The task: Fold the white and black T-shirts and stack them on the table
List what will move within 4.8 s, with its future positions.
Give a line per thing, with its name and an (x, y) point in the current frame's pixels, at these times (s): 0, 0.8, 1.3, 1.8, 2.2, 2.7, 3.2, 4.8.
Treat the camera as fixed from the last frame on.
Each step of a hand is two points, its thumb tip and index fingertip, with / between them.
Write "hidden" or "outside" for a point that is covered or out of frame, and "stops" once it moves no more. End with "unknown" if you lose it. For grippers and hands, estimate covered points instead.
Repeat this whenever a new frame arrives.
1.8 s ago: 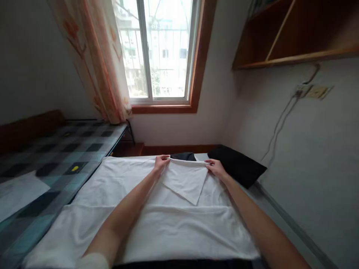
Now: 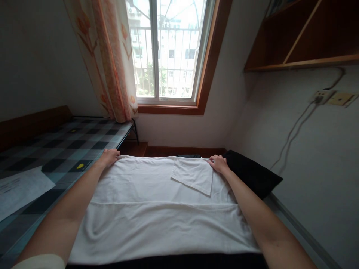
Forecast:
white T-shirt: (165, 202) (161, 216) (163, 213) (163, 211) (167, 207) (165, 207) (171, 211) (183, 214)
left hand: (117, 158)/(119, 158) (80, 202)/(79, 203) (80, 212)/(84, 209) (177, 214)/(178, 197) (155, 204)/(156, 192) (91, 194)/(89, 195) (117, 192)/(112, 187) (104, 236)/(110, 233)
right hand: (210, 161)/(209, 161) (236, 199)/(234, 199) (239, 204)/(233, 199) (190, 198)/(189, 186) (203, 197)/(204, 186) (212, 197)/(212, 185) (212, 197)/(212, 185) (134, 170)/(131, 168)

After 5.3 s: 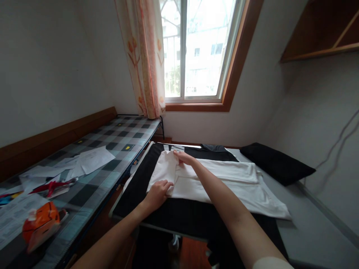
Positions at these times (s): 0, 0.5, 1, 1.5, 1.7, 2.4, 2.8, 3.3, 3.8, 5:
left hand: (165, 193)/(173, 188) (172, 193)/(172, 192) (176, 191)/(174, 192) (185, 192)/(184, 192) (187, 191)/(186, 192) (192, 196)/(190, 197) (187, 184)/(186, 186) (172, 176)/(171, 167) (192, 175)/(185, 169) (192, 172)/(192, 170)

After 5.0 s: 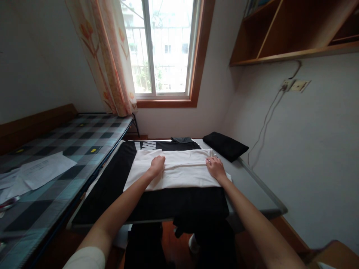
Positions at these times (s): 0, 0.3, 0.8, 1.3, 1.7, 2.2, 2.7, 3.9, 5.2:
white T-shirt: (178, 170) (179, 170) (179, 170) (179, 170) (179, 170) (179, 169) (177, 170) (173, 163) (168, 165)
left hand: (162, 163)/(163, 162) (165, 169)/(163, 163) (162, 168)/(163, 164) (165, 166)/(166, 164) (164, 158)/(165, 155) (151, 155)/(152, 152) (140, 156)/(136, 159) (163, 160)/(160, 154) (190, 169)/(189, 159)
right hand: (207, 161)/(206, 160) (207, 160)/(206, 160) (207, 161)/(206, 160) (207, 161)/(206, 160) (208, 162)/(206, 160) (164, 184)/(159, 177) (170, 190)/(166, 174) (164, 180)/(162, 171) (213, 160)/(212, 160)

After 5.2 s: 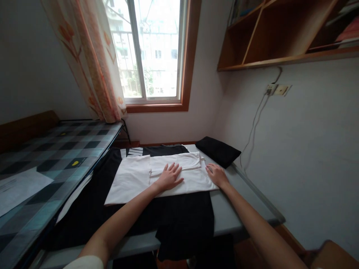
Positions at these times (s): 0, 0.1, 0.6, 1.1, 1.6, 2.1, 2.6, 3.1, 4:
white T-shirt: (160, 176) (160, 176) (160, 178) (160, 178) (151, 177) stops
left hand: (183, 179)/(182, 168) (190, 178)/(190, 167) (193, 156)/(196, 151) (193, 151)/(197, 150) (153, 154)/(156, 156) (152, 152)/(154, 152) (144, 206)/(142, 196) (141, 193)/(144, 192) (159, 175)/(159, 163)
right hand: (207, 168)/(206, 167) (211, 169)/(209, 169) (212, 179)/(218, 185) (212, 178)/(215, 175) (157, 194)/(152, 188) (152, 192)/(153, 190) (152, 159)/(151, 159) (146, 153)/(147, 154) (175, 154)/(177, 156)

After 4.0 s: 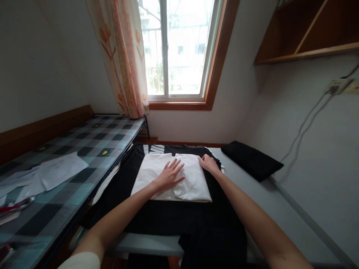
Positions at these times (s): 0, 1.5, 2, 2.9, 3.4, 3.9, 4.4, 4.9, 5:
white T-shirt: (172, 178) (200, 176) (203, 176) (182, 176) (182, 176) (182, 175) (190, 169) (194, 170) (193, 170)
left hand: (182, 177)/(183, 164) (174, 165)/(171, 158) (183, 168)/(183, 167) (176, 163)/(173, 155) (178, 162)/(179, 156) (177, 155)/(176, 154) (175, 151)/(172, 153) (182, 161)/(185, 156) (184, 164)/(187, 158)
right hand: (198, 157)/(201, 159) (221, 166)/(221, 157) (223, 164)/(223, 161) (185, 185)/(183, 170) (183, 172)/(182, 165) (194, 184)/(198, 174) (212, 166)/(209, 161) (190, 165)/(191, 158) (186, 169)/(188, 160)

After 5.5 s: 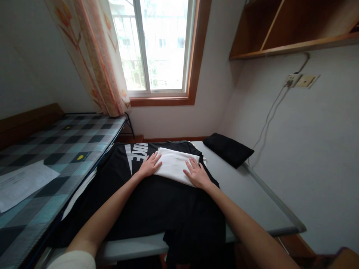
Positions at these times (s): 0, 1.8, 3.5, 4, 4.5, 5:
white T-shirt: (176, 166) (175, 165) (179, 164) (228, 131) (229, 147) (229, 144)
right hand: (184, 170)/(186, 161) (195, 158)/(201, 153) (198, 168)/(195, 160) (244, 136)/(248, 129) (242, 153)/(247, 147) (225, 158)/(229, 152)

